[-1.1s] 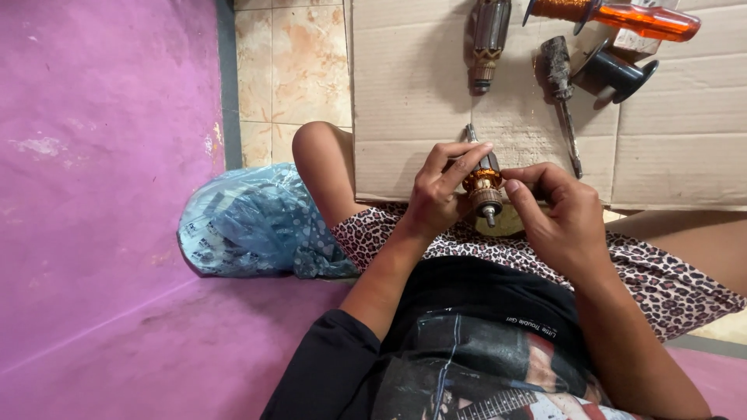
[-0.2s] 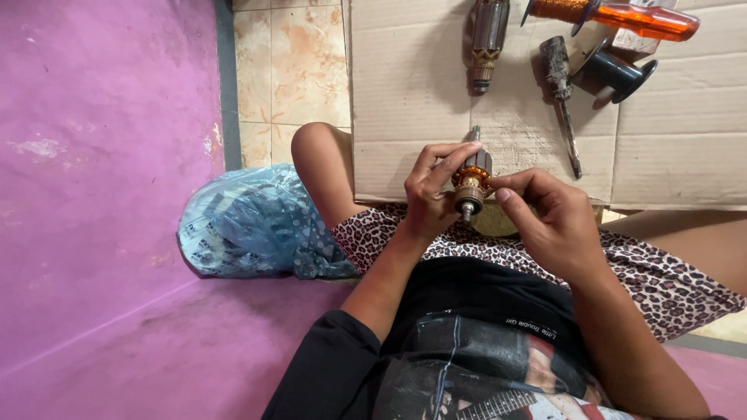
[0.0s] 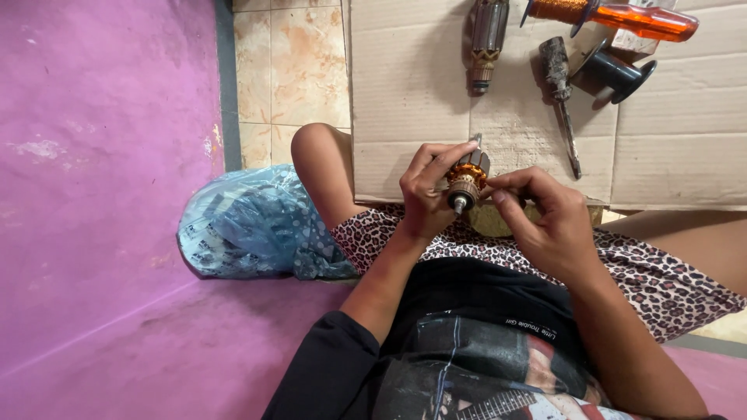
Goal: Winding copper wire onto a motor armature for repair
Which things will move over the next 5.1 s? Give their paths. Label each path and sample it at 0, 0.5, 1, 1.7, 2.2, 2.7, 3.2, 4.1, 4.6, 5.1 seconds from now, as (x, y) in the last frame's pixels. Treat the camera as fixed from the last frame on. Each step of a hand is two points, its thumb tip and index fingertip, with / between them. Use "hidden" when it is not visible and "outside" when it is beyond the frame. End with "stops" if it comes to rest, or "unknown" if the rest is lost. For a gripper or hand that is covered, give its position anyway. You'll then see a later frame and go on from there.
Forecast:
copper-wound motor armature: (468, 175) (466, 151) (467, 149) (458, 143) (454, 138) (455, 133) (457, 133) (464, 158) (463, 157) (457, 157)
left hand: (490, 177)/(478, 144) (496, 157)/(484, 128) (479, 172)/(474, 124) (465, 164)/(464, 115) (467, 152)/(466, 113) (463, 143)/(463, 115) (453, 145)/(467, 107) (486, 176)/(487, 145) (486, 174)/(483, 147) (480, 173)/(474, 149)
right hand: (495, 193)/(489, 183) (496, 162)/(486, 160) (504, 156)/(492, 154) (501, 160)/(484, 156) (496, 160)/(478, 154) (485, 169)/(470, 163) (484, 175)/(469, 170) (503, 179)/(491, 173) (489, 160)/(489, 164) (490, 155)/(489, 153)

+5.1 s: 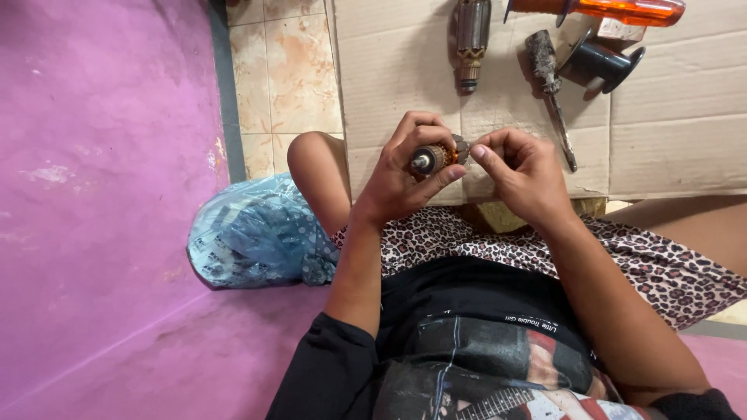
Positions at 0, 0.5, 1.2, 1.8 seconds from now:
copper-wound motor armature: (441, 155) (438, 159) (458, 168) (450, 161)
left hand: (465, 170)/(458, 146) (461, 184)/(448, 145) (473, 184)/(464, 143) (473, 175)/(455, 131)
right hand: (477, 151)/(476, 148) (471, 150)/(473, 150) (473, 159)/(473, 150) (483, 167)/(473, 161)

